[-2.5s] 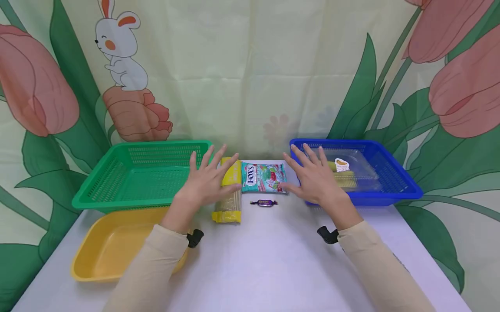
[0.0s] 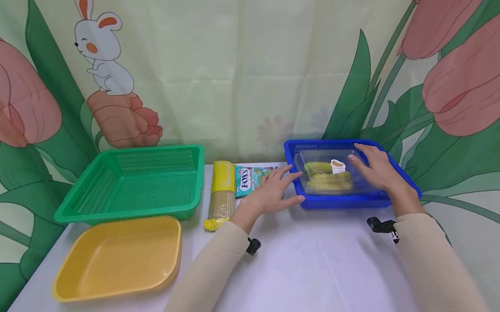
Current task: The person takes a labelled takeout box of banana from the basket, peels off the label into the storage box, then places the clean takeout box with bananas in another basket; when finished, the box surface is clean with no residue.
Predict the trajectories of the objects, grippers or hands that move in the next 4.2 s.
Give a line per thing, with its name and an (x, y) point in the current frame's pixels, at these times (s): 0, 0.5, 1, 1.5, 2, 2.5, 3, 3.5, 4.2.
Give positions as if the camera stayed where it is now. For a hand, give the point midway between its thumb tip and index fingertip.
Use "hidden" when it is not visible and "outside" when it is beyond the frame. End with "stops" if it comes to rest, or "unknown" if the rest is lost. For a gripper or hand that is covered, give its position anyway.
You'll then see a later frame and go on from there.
clear plastic takeout box of bananas: (335, 172) (335, 172) (337, 172) (336, 170) (336, 169) (341, 166) (347, 156) (342, 148) (302, 164)
white banana sticker label: (337, 166) (337, 166) (338, 166) (335, 166) (336, 166) (338, 166) (343, 156) (340, 148) (303, 161)
left hand: (306, 185) (307, 183) (308, 186) (308, 190) (307, 189) (307, 187) (306, 187) (286, 175) (258, 176)
right hand: (357, 150) (365, 152) (363, 163) (364, 163) (369, 160) (374, 156) (383, 149) (382, 144) (341, 152)

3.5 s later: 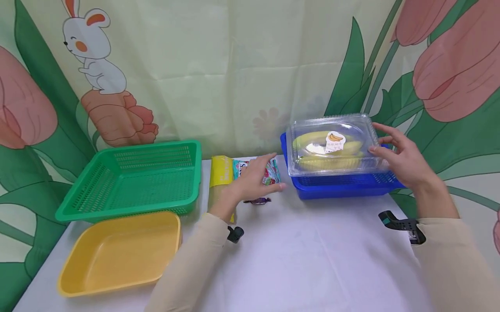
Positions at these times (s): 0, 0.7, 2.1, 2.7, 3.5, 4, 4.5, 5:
clear plastic takeout box of bananas: (333, 146) (295, 160) (266, 210) (266, 221) (261, 236) (260, 240) stops
white banana sticker label: (334, 141) (298, 155) (269, 202) (269, 214) (264, 228) (264, 232) stops
left hand: (283, 169) (254, 171) (227, 214) (227, 225) (221, 238) (220, 240) (222, 238) (222, 236)
right hand: (377, 135) (336, 145) (307, 202) (309, 214) (305, 226) (304, 230) (297, 231) (296, 233)

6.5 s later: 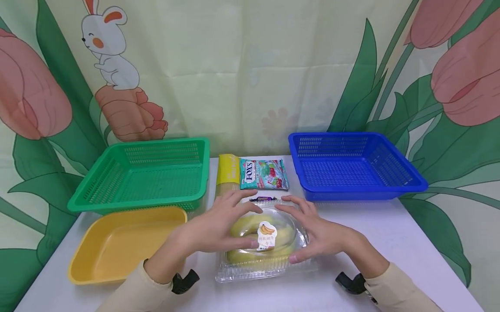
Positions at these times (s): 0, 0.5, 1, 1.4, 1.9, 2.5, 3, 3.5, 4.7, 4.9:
white banana sticker label: (266, 234) (267, 235) (268, 235) (268, 235) (270, 234) (270, 230) (241, 210) (216, 192) (147, 219) (143, 223)
left hand: (264, 231) (272, 242) (274, 248) (271, 249) (271, 247) (270, 241) (247, 218) (212, 205) (145, 229) (141, 233)

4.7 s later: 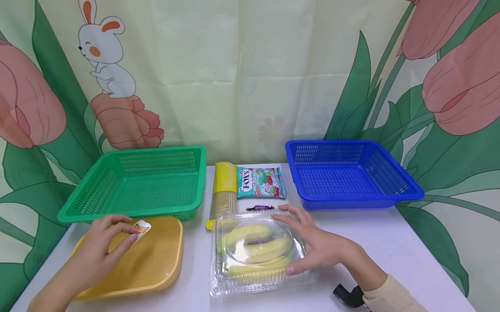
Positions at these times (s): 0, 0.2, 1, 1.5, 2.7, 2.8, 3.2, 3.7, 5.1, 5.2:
white banana sticker label: (141, 228) (137, 233) (132, 248) (131, 250) (133, 250) (133, 250) (130, 254) stops
left hand: (139, 239) (134, 243) (129, 256) (134, 261) (135, 265) (134, 262) (132, 252) (157, 241) (234, 259) (233, 261)

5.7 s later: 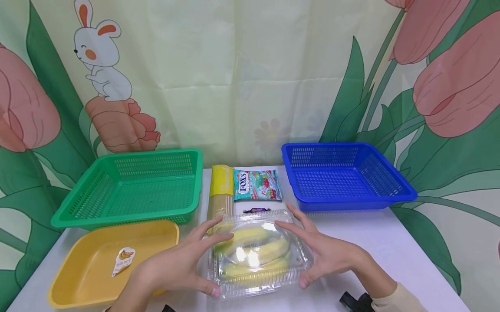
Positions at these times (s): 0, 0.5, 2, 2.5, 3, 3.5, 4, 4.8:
clear plastic takeout box of bananas: (256, 252) (256, 253) (233, 216) (203, 197) (172, 181) (151, 176) (142, 182) (146, 190)
left hand: (230, 265) (230, 265) (202, 234) (176, 207) (138, 186) (120, 177) (121, 184) (122, 191)
right hand: (290, 252) (290, 254) (266, 223) (233, 203) (200, 183) (182, 175) (170, 179) (174, 190)

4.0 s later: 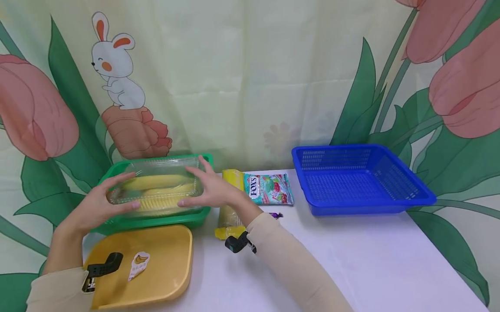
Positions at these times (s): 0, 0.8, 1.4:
clear plastic takeout box of bananas: (155, 187) (159, 195) (164, 196)
left hand: (136, 189) (137, 196) (145, 200)
right hand: (182, 184) (186, 194) (188, 198)

